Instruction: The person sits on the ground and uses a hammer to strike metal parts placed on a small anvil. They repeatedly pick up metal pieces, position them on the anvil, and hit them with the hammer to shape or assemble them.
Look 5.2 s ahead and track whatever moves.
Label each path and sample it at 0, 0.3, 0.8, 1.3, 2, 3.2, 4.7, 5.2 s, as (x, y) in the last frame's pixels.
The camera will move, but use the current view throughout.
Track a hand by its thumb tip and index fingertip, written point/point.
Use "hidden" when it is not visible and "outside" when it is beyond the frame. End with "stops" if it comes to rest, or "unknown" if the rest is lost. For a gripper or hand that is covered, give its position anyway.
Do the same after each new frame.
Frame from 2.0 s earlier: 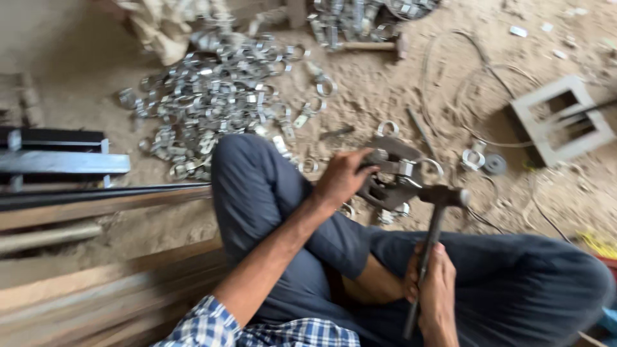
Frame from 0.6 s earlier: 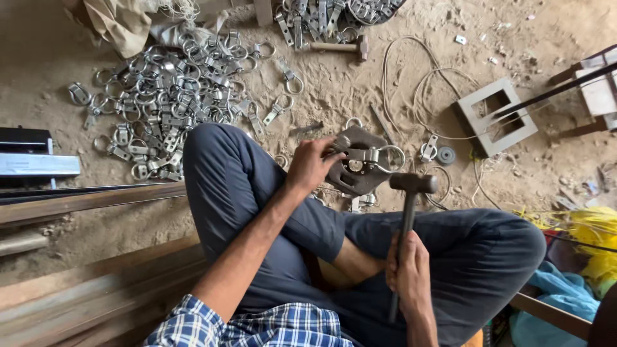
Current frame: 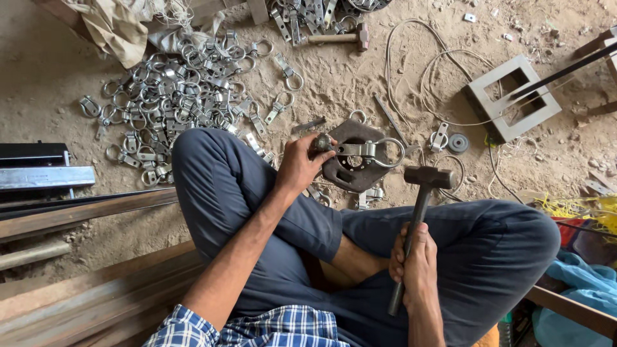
dark metal-handled hammer: (417, 220) (413, 218) (524, 259) (405, 231) (417, 233) (363, 179) (407, 231) (533, 197)
steel punch: (320, 145) (334, 142) (348, 146) (343, 145) (326, 141) (347, 145) (330, 127) (340, 130)
left hand: (335, 153)/(333, 141) (339, 151)/(336, 138) (342, 153)/(343, 139) (336, 154)/(338, 139) (336, 150)/(333, 136) (344, 150)/(346, 136) (336, 132)/(335, 124) (340, 137)/(340, 121)
right hand: (424, 225)/(402, 233) (417, 223)/(396, 233) (481, 248)/(447, 244) (404, 243)/(384, 252) (421, 243)/(399, 250) (360, 201)/(366, 203) (414, 234)/(393, 247) (463, 216)/(434, 209)

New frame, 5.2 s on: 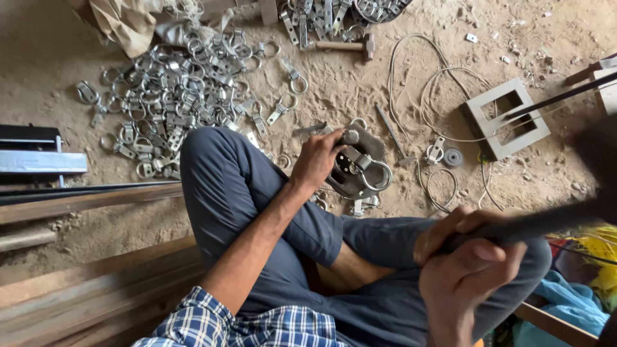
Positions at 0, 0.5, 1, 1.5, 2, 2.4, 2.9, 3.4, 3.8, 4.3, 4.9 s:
dark metal-handled hammer: (545, 222) (399, 209) (421, 182) (425, 181) (421, 180) (418, 182) (402, 210) (420, 216) (419, 218) (398, 194) (388, 198)
steel punch: (346, 139) (334, 134) (305, 123) (314, 132) (288, 305) (277, 304) stops
metal strap with ring: (364, 164) (364, 164) (364, 164) (370, 174) (363, 176) (357, 181) (374, 185) (337, 170) (341, 172) (334, 178) (334, 177)
left hand: (347, 146)/(348, 131) (341, 139)/(341, 135) (311, 129)/(314, 126) (320, 138)/(322, 139) (276, 311)/(281, 299) (347, 229)/(343, 210) (365, 198)/(366, 192) (321, 181)/(328, 157) (329, 173)/(324, 166) (335, 173)/(327, 168) (339, 173)/(330, 166)
right hand: (477, 235)/(445, 225) (400, 219)/(389, 235) (392, 186)/(408, 182) (401, 182)/(408, 180) (398, 183)/(403, 189) (394, 187)/(401, 191) (366, 248)/(380, 219) (408, 229)/(398, 233) (422, 224)/(404, 235) (382, 213)/(376, 225) (372, 214)/(374, 219)

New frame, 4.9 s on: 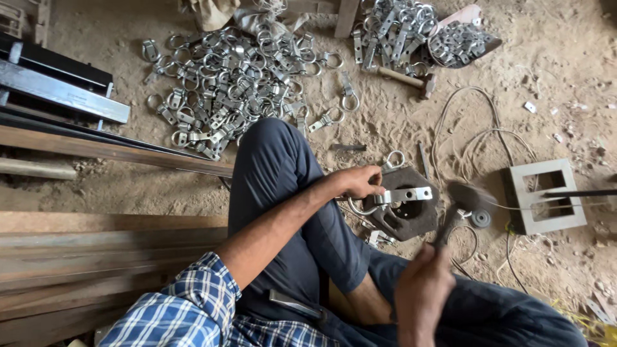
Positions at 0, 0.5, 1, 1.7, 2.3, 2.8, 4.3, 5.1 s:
dark metal-handled hammer: (445, 233) (482, 229) (513, 237) (427, 265) (434, 257) (434, 234) (433, 239) (458, 246)
metal strap with ring: (388, 197) (386, 195) (390, 193) (394, 196) (397, 186) (392, 194) (398, 191) (393, 192)
left hand: (385, 193)/(377, 184) (380, 190)/(373, 182) (382, 191)/(373, 184) (378, 215)/(384, 173) (376, 197)/(375, 160) (379, 210)/(380, 163) (381, 213)/(383, 163) (369, 174)/(371, 167)
right hand: (425, 245)/(423, 250) (448, 245)/(438, 250) (483, 261)/(463, 267) (427, 268)/(408, 274) (433, 261)/(413, 267) (436, 243)/(420, 253) (428, 247)/(413, 258) (447, 255)/(425, 258)

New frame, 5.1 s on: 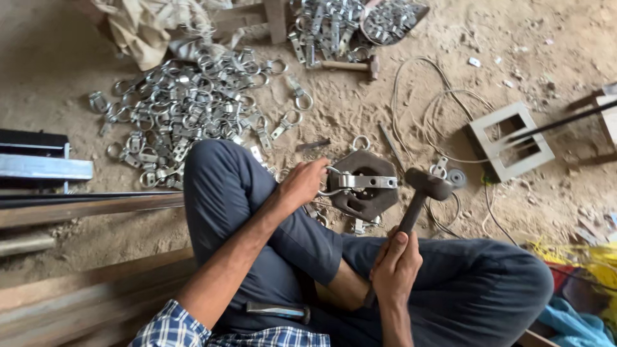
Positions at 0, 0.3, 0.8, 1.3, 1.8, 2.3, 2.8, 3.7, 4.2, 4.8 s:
dark metal-handled hammer: (409, 220) (407, 217) (410, 222) (391, 205) (364, 197) (362, 219) stops
metal strap with ring: (354, 181) (356, 181) (356, 182) (360, 183) (363, 184) (367, 185) (364, 181) (372, 206) stops
left hand: (325, 170)/(327, 163) (327, 167)/(328, 158) (354, 189)/(351, 160) (339, 144)/(339, 146) (347, 160)/(343, 166) (357, 189)/(352, 183) (350, 183)/(348, 180) (376, 211)/(369, 207) stops
right hand: (404, 231)/(388, 238) (391, 227)/(386, 230) (409, 227)/(390, 237) (381, 221)/(390, 217) (364, 220)/(375, 207) (373, 194)/(378, 174) (373, 187)/(382, 179) (411, 200)/(410, 228) (404, 197)/(406, 227) (401, 197)/(399, 223)

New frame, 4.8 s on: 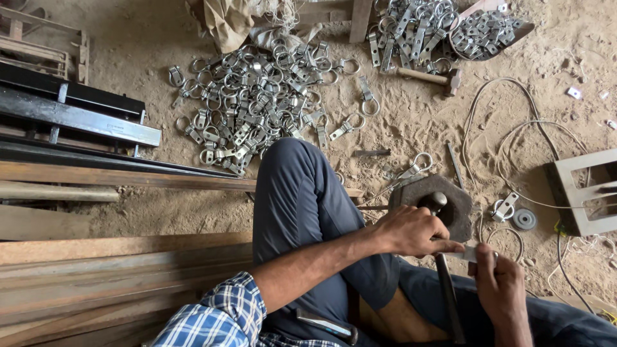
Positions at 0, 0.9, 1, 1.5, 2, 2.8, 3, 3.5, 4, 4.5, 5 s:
metal strap with ring: (451, 249) (448, 244) (448, 245) (449, 246) (450, 242) (444, 225) (441, 211) (440, 210) (435, 203) (436, 207) (438, 208)
small flat metal plate: (475, 254) (480, 252) (475, 252) (482, 255) (479, 252) (486, 264) (522, 254) (515, 250) (509, 247) (516, 243) hidden
left hand: (456, 254)/(436, 247) (456, 252)/(436, 243) (457, 254)/(437, 245) (456, 254)/(440, 245) (458, 257)/(441, 251) (459, 235)/(427, 233) (453, 219)/(434, 216) (454, 219)/(435, 218) (451, 209)/(435, 208) (452, 214)/(431, 218) (452, 217)/(436, 215)
right hand: (484, 246)/(472, 272) (481, 243)/(472, 255) (486, 242)/(467, 259) (488, 243)/(472, 263) (493, 241)/(474, 264) (479, 246)/(483, 269) (524, 247)/(502, 250) (506, 237)/(503, 238) (500, 236)/(499, 239) (508, 236)/(502, 239) (514, 241)/(504, 240)

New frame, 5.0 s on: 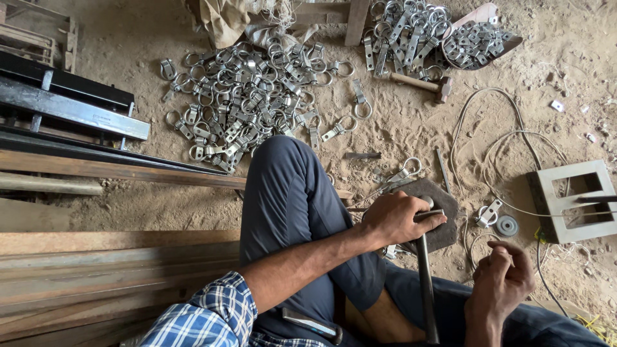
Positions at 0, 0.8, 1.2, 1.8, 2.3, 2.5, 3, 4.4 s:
right hand: (500, 248)/(490, 247) (495, 260)/(510, 241) (500, 249)/(506, 242) (516, 254)/(508, 254) (509, 263)/(515, 245) (507, 264)/(519, 245) (505, 263)/(520, 243) (502, 256)/(505, 243)

